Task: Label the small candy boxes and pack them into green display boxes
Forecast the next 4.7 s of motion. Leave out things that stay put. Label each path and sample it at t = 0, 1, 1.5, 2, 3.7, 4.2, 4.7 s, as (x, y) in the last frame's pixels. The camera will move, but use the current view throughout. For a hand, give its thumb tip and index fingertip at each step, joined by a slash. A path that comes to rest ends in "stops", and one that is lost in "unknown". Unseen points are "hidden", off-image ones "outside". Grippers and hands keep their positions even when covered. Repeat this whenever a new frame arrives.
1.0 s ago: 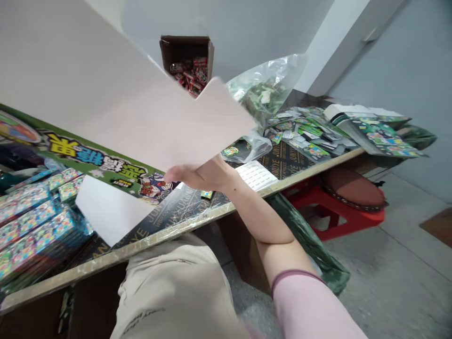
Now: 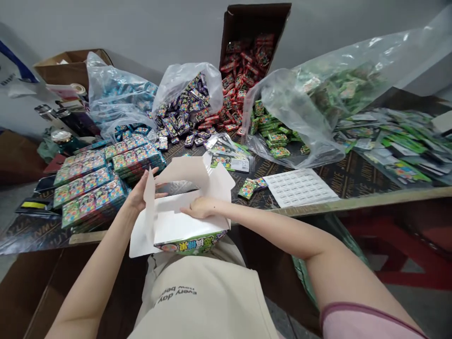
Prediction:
green display box: (185, 212) (172, 211) (172, 204) (173, 209) (189, 163) (188, 175) (188, 175)
stack of small candy boxes: (95, 205) (95, 205) (95, 205) (95, 205) (95, 205) (95, 205) (129, 200)
left hand: (147, 169)/(159, 167) (140, 183)/(152, 190) (150, 193)/(153, 188) (156, 198)/(149, 188) (200, 218)/(203, 204) (63, 203)/(77, 218) (112, 210)/(105, 197)

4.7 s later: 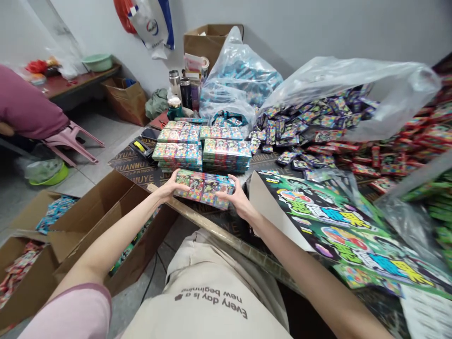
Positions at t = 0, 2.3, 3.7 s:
green display box: (318, 221) (298, 219) (303, 223)
stack of small candy boxes: (205, 187) (307, 236) (307, 236)
stack of small candy boxes: (177, 154) (177, 154) (188, 177)
left hand: (191, 188)/(185, 170) (170, 156)/(168, 156) (175, 173)/(179, 171)
right hand: (216, 191)/(228, 174) (239, 217)/(241, 189) (201, 180)/(204, 176)

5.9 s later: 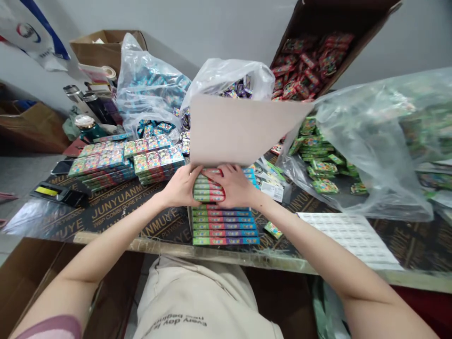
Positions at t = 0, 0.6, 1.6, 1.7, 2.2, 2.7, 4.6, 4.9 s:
green display box: (225, 193) (225, 193) (219, 188) (219, 188) (219, 206) (220, 196) (178, 233) (178, 233)
left hand: (201, 202)/(206, 166) (207, 197)/(208, 179) (181, 165)/(189, 157) (166, 149)/(182, 139) (194, 240)/(193, 200) (196, 225)/(194, 201) (69, 197)/(65, 198) (70, 198)/(67, 198)
right hand: (214, 201)/(203, 171) (217, 199)/(214, 178) unknown

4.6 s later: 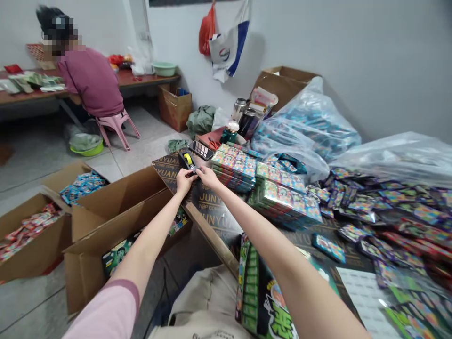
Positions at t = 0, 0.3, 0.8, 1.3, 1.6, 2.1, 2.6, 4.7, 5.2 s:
green display box: (272, 294) (272, 294) (272, 294) (272, 294) (284, 284) (281, 276) (282, 276) (130, 249) hidden
piece of clear tape: hidden (193, 171) (197, 180) (246, 239) outside outside outside hidden hidden
left hand: (198, 174)/(194, 172) (196, 175)/(194, 172) (196, 177)/(194, 172) (197, 186)/(193, 181) outside/(304, 332) outside/(301, 318) outside (143, 234)/(144, 237) unknown
right hand: (196, 170)/(194, 169) (192, 168)/(193, 171) (198, 180)/(199, 184) (245, 238)/(242, 242) outside outside outside (207, 255)/(205, 225) outside

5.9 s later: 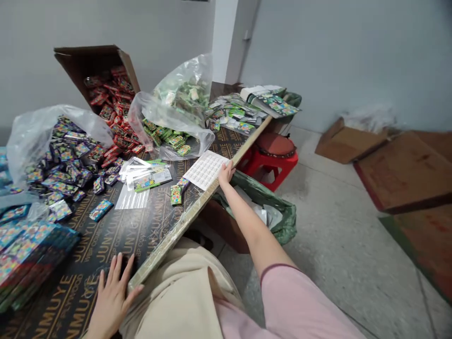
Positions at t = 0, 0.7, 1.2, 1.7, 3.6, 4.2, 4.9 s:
bunch of green printed pouches: hidden hidden hidden hidden (254, 112) (257, 114) (246, 117)
left hand: (138, 280)/(134, 257) (131, 290)/(129, 264) unknown
right hand: (226, 164)/(232, 162) (227, 167)/(234, 162) (285, 184)/(286, 176) (271, 138)/(268, 134) (254, 106)/(251, 107) (245, 113)/(242, 110) (253, 117)/(250, 117)

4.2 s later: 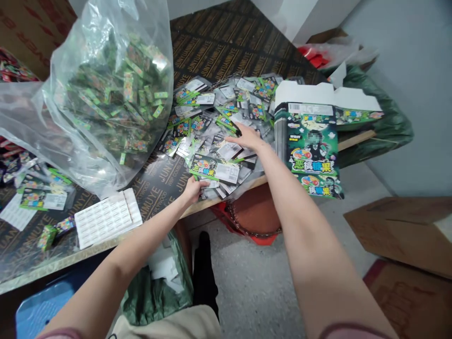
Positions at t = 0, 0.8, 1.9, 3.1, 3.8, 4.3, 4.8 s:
bunch of green printed pouches: (214, 171) (202, 165) (155, 148) (49, 192) stops
stack of flat green display boxes: (311, 143) (311, 143) (311, 143) (311, 143) (326, 140) (329, 164) (215, 224)
left hand: (213, 181)/(207, 178) (196, 170)/(189, 169) (134, 193)/(135, 185) unknown
right hand: (222, 143)/(231, 129) (234, 155)/(239, 146) (147, 162)/(166, 150) (190, 165)/(195, 154) (341, 161)/(342, 161) (352, 224)/(350, 213) (235, 273)/(234, 261)

